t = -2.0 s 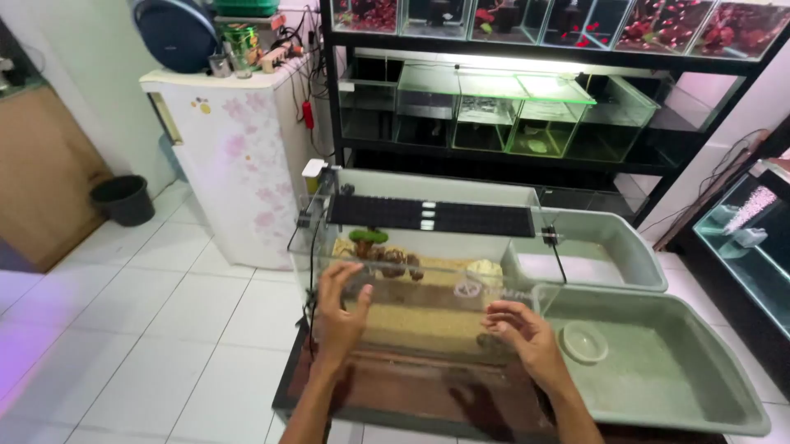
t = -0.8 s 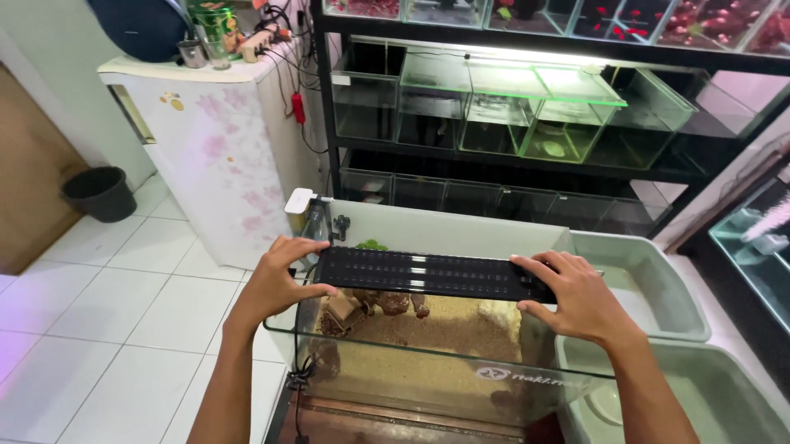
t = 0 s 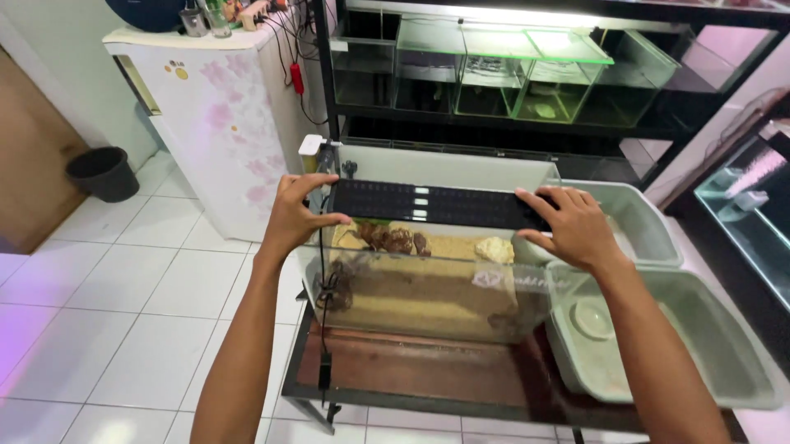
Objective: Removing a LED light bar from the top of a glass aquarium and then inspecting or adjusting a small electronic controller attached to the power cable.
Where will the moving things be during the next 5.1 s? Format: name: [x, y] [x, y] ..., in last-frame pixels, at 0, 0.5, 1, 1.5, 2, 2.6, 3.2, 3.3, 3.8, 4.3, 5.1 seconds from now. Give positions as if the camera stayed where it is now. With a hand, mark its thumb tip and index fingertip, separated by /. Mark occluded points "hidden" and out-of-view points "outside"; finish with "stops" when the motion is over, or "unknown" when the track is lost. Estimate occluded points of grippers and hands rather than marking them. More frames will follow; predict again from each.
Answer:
black LED light bar with power cable: [438, 205] [441, 235] [456, 232] [454, 220] [447, 264] [437, 277] [426, 265] [406, 279] [418, 264] [410, 278] [434, 295]
metal wire bracket with black clip: hidden hidden hidden [323, 220] [328, 255] [318, 233] [327, 168] [301, 184] [341, 177] [326, 192] [339, 197]
left hand: [349, 223]/[336, 180] [337, 244]/[334, 206] [350, 236]/[339, 198] [354, 235]/[340, 202] [368, 285]/[355, 229] [362, 350]/[353, 329] [357, 313]/[371, 288] [372, 304]/[378, 278] [431, 318]/[426, 304] [338, 219]/[351, 200] [338, 162]/[347, 175]
right hand: [519, 233]/[520, 192] [533, 264]/[535, 221] [549, 259]/[549, 222] [559, 246]/[537, 205] [510, 306]/[482, 249] [468, 332]/[469, 264] [430, 332]/[443, 270] [416, 340]/[421, 284] [430, 325]/[442, 267] [442, 331]/[449, 268] [464, 344]/[481, 286]

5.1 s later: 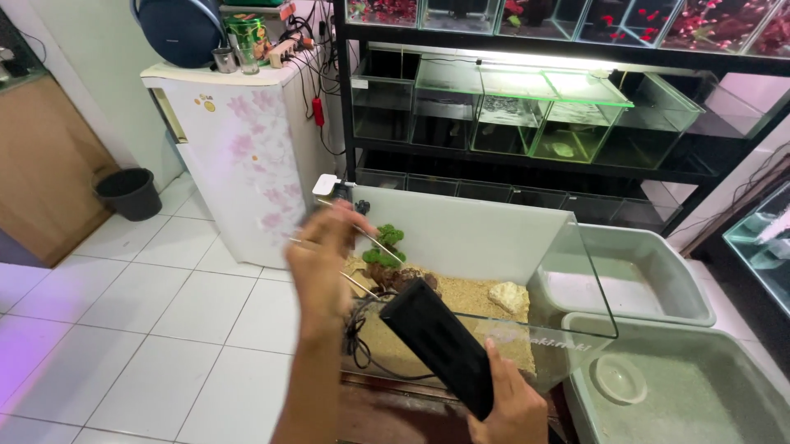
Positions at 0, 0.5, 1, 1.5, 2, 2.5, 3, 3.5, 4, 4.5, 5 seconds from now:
black LED light bar with power cable: [442, 348] [467, 296] [441, 287] [381, 299] [311, 279] [309, 261] [340, 303] [389, 375] [418, 397] [427, 402] [425, 404]
metal wire bracket with black clip: [346, 247] [377, 353] [389, 365] [384, 339] [288, 307] [317, 346] [343, 382] [366, 414] [390, 427] [398, 434] [394, 433]
metal wire bracket with black clip: hidden hidden hidden hidden [475, 368] [482, 380] [498, 414] [502, 423] [516, 419] [519, 431] [514, 438]
left hand: [348, 211]/[356, 225] [439, 358]/[426, 358] [447, 356]/[438, 333] [436, 326]/[426, 307] [311, 272]/[316, 254] [293, 250]/[312, 241] [336, 293]/[360, 283] [378, 382]/[371, 362] [397, 404]/[403, 414] [410, 405]/[424, 420] [409, 414]/[417, 426]
right hand: [472, 402]/[492, 340] [473, 369]/[494, 301] [441, 354]/[466, 286] [434, 366]/[414, 281] [474, 365]/[467, 309] [479, 405]/[475, 338] [498, 421]/[516, 388] [524, 397]/[523, 389] [509, 409]/[515, 410] [507, 420]/[515, 421] [503, 429]/[512, 421]

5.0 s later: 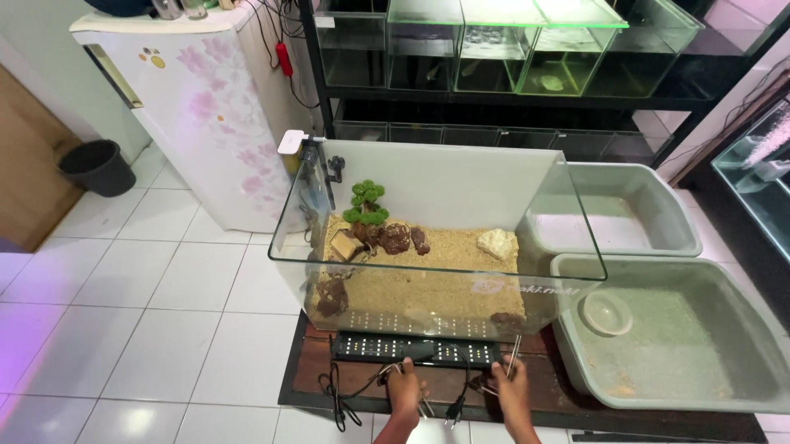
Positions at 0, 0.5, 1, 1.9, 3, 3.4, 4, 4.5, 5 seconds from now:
metal wire bracket with black clip: [393, 376] [400, 383] [424, 385] [430, 346] [434, 357] [456, 383] [451, 304] [457, 303] [551, 309]
metal wire bracket with black clip: [506, 370] [512, 361] [456, 345] [460, 325] [478, 339] [468, 370] [460, 325] [467, 320] [558, 323]
left hand: [405, 358]/[414, 368] [413, 364]/[419, 373] [400, 293]/[457, 348] [446, 344]/[448, 332] [432, 323]/[453, 366] [439, 348]/[448, 374] [440, 311]/[459, 342] [473, 317]/[491, 320] [494, 327]/[526, 326]
right hand: [495, 363]/[504, 355] [498, 352]/[508, 353] [454, 371]/[444, 322] [477, 323]/[436, 289] [530, 361]/[455, 328] [491, 387]/[424, 333] [473, 324]/[446, 276] [486, 365]/[504, 296] [582, 360]/[598, 298]

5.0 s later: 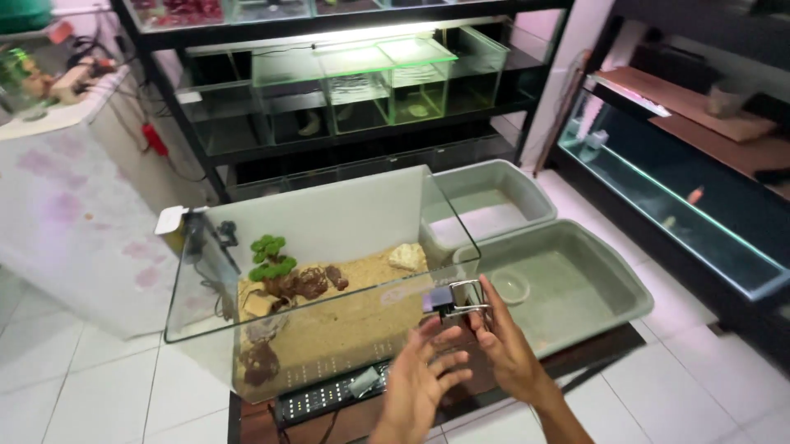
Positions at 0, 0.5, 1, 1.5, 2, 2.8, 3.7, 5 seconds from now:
metal wire bracket with black clip: [452, 298] [485, 347] [507, 285] [505, 209] [471, 213] [452, 229] [430, 229] [439, 231]
metal wire bracket with black clip: [460, 308] [500, 367] [519, 298] [512, 213] [481, 220] [456, 231] [437, 234] [445, 235]
left hand: [413, 332]/[441, 321] [485, 334]/[498, 335] [502, 275]/[500, 273] [502, 214]/[504, 210] [460, 231]/[454, 228] [447, 238]/[441, 237] [454, 237]/[450, 233] [415, 307]/[414, 289]
right hand: [484, 331]/[485, 277] [492, 394]/[517, 318] [509, 305]/[522, 259] [513, 215]/[505, 199] [470, 211]/[471, 208] [450, 229]/[450, 223] [436, 226]/[435, 221] [434, 303]/[419, 279]

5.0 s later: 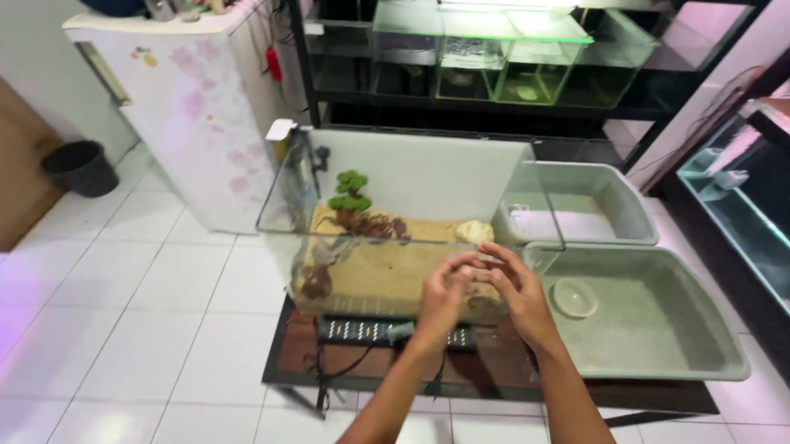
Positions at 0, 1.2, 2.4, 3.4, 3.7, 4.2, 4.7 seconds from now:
black LED light bar with power cable: [395, 334] [400, 336] [406, 351] [365, 312] [362, 315] [383, 335] [405, 340]
left hand: [474, 267]/[478, 253] [334, 325]/[313, 327] [320, 328]/[314, 316] [321, 289]/[343, 254] [308, 271]/[336, 244] [369, 289]/[395, 281] [371, 299]/[401, 299]
right hand: [494, 269]/[486, 244] [396, 354]/[396, 319] [387, 364]/[388, 322] [332, 333]/[360, 278] [383, 321]/[388, 293] [408, 299]/[389, 297] [386, 324]/[344, 314]

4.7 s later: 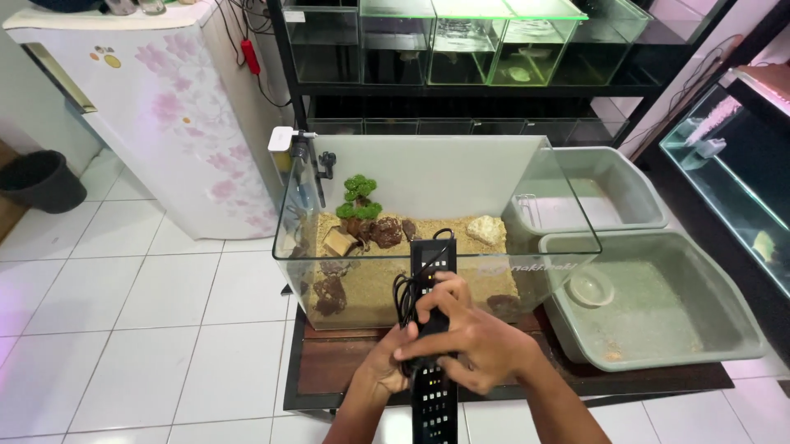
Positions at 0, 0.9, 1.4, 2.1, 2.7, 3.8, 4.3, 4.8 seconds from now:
black LED light bar with power cable: [434, 352] [427, 337] [427, 333] [426, 349] [423, 354] [634, 419] [659, 380] [652, 266]
left hand: [415, 326]/[443, 320] [438, 338]/[432, 275] [447, 327]/[436, 313] [437, 325]/[421, 271] [450, 330]/[422, 282] [619, 358]/[632, 372] [665, 398]/[638, 359] [660, 298]/[638, 275]
right hand: [445, 361]/[401, 357] [472, 298]/[463, 277] [414, 349]/[438, 289] [442, 335]/[445, 293] [422, 329]/[421, 288] [649, 423]/[596, 384] [666, 355]/[638, 343] [660, 243]/[632, 234]

